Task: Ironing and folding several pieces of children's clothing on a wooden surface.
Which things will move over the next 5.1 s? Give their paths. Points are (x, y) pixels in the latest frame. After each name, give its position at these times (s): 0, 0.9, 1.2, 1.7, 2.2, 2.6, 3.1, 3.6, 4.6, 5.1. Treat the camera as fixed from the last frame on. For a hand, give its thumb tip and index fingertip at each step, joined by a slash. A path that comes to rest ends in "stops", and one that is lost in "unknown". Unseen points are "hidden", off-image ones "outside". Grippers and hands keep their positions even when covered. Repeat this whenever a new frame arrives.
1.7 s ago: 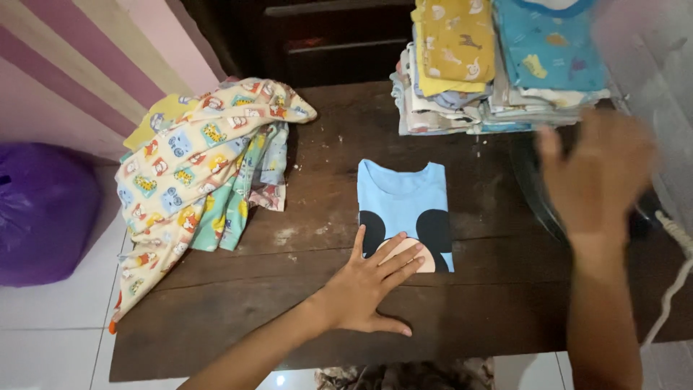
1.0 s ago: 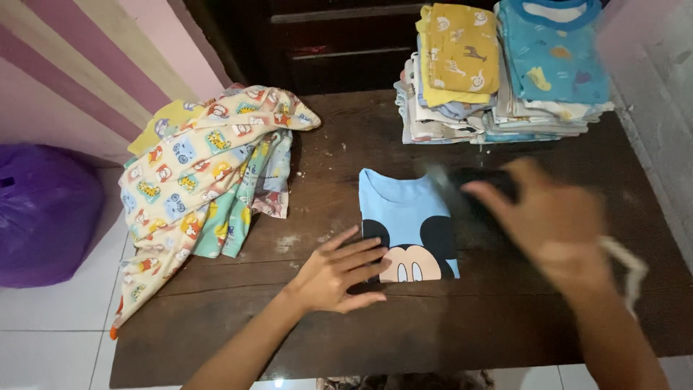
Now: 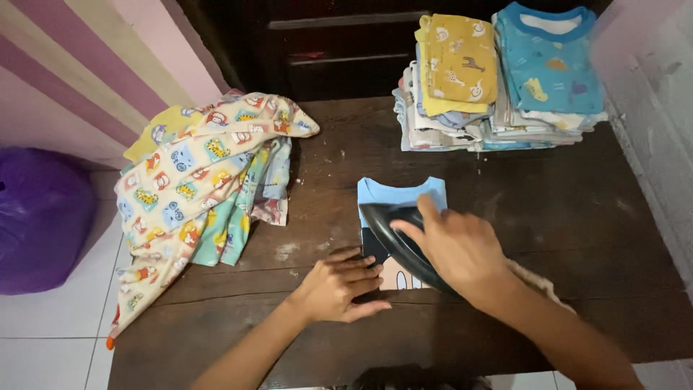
black clothes iron: (424, 247) (456, 260) (479, 240) (531, 209) (546, 211) (551, 211) (550, 213) (550, 215) (573, 224) (573, 224)
folded blue Mickey Mouse shirt: (403, 233) (403, 233) (403, 233) (403, 233) (416, 214) (544, 76) (551, 58) (578, 56) stops
cream patterned pants with orange cuffs: (186, 182) (186, 182) (186, 182) (186, 182) (186, 182) (186, 182) (186, 182) (186, 182) (182, 203) (320, 211)
left hand: (385, 307)/(374, 286) (387, 300)/(377, 284) (388, 295)/(380, 281) (382, 232)/(346, 229) (388, 205)/(379, 179) (500, 83)/(538, 31) (508, 51)/(524, 17) (459, 130)/(450, 71) (314, 183)/(249, 177) (403, 138)/(402, 138)
right hand: (395, 230)/(427, 205) (433, 251)/(459, 221) (453, 220)/(493, 199) (505, 189)/(543, 178) (514, 185)/(548, 170) (516, 189)/(547, 174) (513, 191)/(550, 183) (506, 183)/(539, 177) (317, 145)/(310, 130) (482, 157)/(406, 122)

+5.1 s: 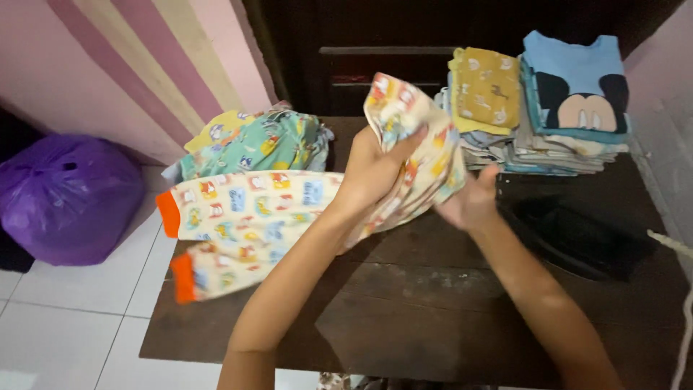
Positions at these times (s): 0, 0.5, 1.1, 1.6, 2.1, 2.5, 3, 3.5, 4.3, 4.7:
black clothes iron: (574, 236) (574, 236) (574, 236) (574, 236) (574, 236) (574, 236) (574, 236) (571, 244) (499, 289) (531, 276)
cream patterned pants with orange cuffs: (346, 195) (424, 176) (383, 203) (377, 216) (422, 236) stops
left hand: (425, 143)/(424, 144) (367, 59)/(388, 52) (280, 166)/(290, 154) (266, 171)/(286, 154) (319, 185)/(311, 147) (408, 219)/(412, 191) (398, 227)/(409, 187) (382, 251)/(390, 195) (383, 266)/(380, 206) (377, 267)/(378, 207)
right hand: (492, 165)/(429, 134) (428, 261)/(411, 227) (519, 155)/(516, 155) (477, 269)/(482, 264) (577, 312)/(588, 288) (536, 297)/(540, 282) (446, 353)/(419, 284) (538, 210)/(581, 211) (471, 278)/(506, 274) (509, 248)/(548, 259)

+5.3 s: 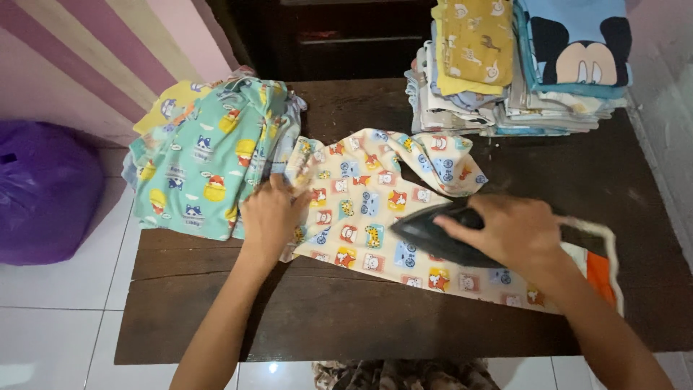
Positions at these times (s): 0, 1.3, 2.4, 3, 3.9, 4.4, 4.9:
black clothes iron: (471, 233) (455, 223) (453, 257) (343, 231) (360, 243) (370, 227) (401, 221)
left hand: (308, 194)/(277, 184) (290, 176)/(272, 173) (281, 184)/(263, 194) (291, 178)/(265, 188) (291, 176)/(267, 183) (286, 173)/(267, 172) (290, 177)/(271, 170)
right hand: (445, 233)/(480, 217) (426, 211)/(458, 187) (430, 269)/(458, 235) (310, 233)/(343, 205) (324, 253)/(364, 216) (338, 213)/(375, 196) (370, 194)/(413, 194)

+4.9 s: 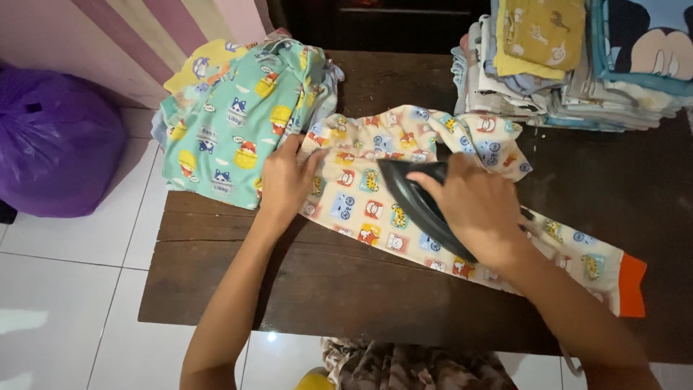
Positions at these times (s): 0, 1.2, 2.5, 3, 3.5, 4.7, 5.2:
black clothes iron: (444, 208) (530, 249) (370, 227) (477, 229) (415, 207) (382, 205) (392, 209)
left hand: (324, 151)/(304, 142) (310, 150)/(294, 135) (326, 162)/(299, 155) (317, 159)/(301, 144) (315, 162)/(298, 143) (313, 152)/(290, 159) (312, 153)/(293, 148)
right hand: (412, 177)/(455, 180) (510, 235)/(556, 221) (324, 226)/(367, 187) (454, 205)/(497, 182) (384, 180)/(418, 168) (343, 202)/(382, 171) (357, 204)/(389, 163)

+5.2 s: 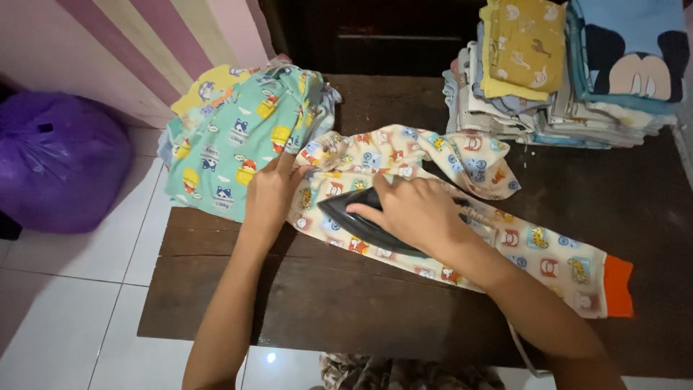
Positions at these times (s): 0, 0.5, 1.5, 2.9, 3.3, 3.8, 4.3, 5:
black clothes iron: (386, 220) (370, 233) (387, 207) (545, 275) (515, 273) (400, 241) (389, 229) (404, 212)
cream patterned pants with orange cuffs: (420, 200) (418, 197) (419, 200) (404, 203) (410, 204) stops
left hand: (310, 167)/(291, 163) (308, 166)/(291, 160) (304, 164)/(288, 154) (300, 168)/(283, 165) (306, 165)/(283, 175) (303, 163)/(283, 173) (300, 167)/(287, 163) (305, 165)/(293, 161)
right hand: (351, 215)/(382, 176) (329, 232)/(362, 205) (351, 179)/(382, 167) (520, 275)/(545, 253) (491, 280)/(524, 263) (365, 243)/(391, 205) (352, 215)/(389, 191) (393, 186)/(403, 166)

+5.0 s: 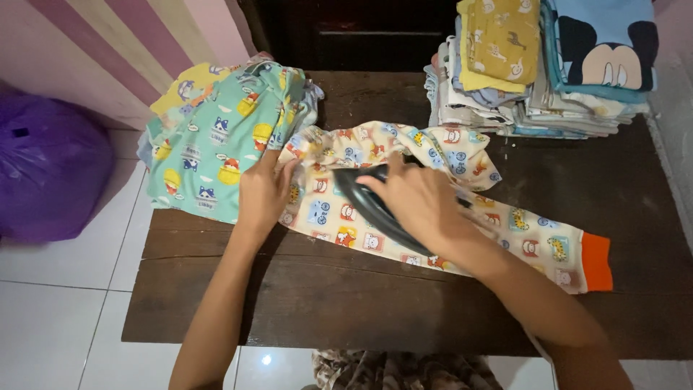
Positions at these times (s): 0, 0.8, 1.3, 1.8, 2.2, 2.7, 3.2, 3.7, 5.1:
black clothes iron: (394, 206) (456, 223) (515, 255) (587, 237) (628, 197) (649, 196) (649, 196) (649, 196) (594, 215)
cream patterned pants with orange cuffs: (401, 195) (398, 200) (393, 200) (394, 201) (408, 201) (392, 221) (397, 217) (431, 212) (405, 224)
left hand: (296, 162)/(284, 158) (289, 164)/(280, 153) (293, 163)/(279, 156) (413, 199)/(428, 203) (462, 272)/(480, 239) (439, 276)/(450, 253) (332, 148)/(309, 139) (350, 110)/(338, 103) (431, 198)/(428, 208)
right hand: (383, 181)/(392, 162) (429, 198)/(461, 182) (519, 250)/(506, 216) (590, 214)/(627, 214) (607, 160)/(640, 161) (549, 174)/(563, 166) (506, 184)/(505, 181) (574, 249)/(578, 216) (596, 178)/(625, 195)

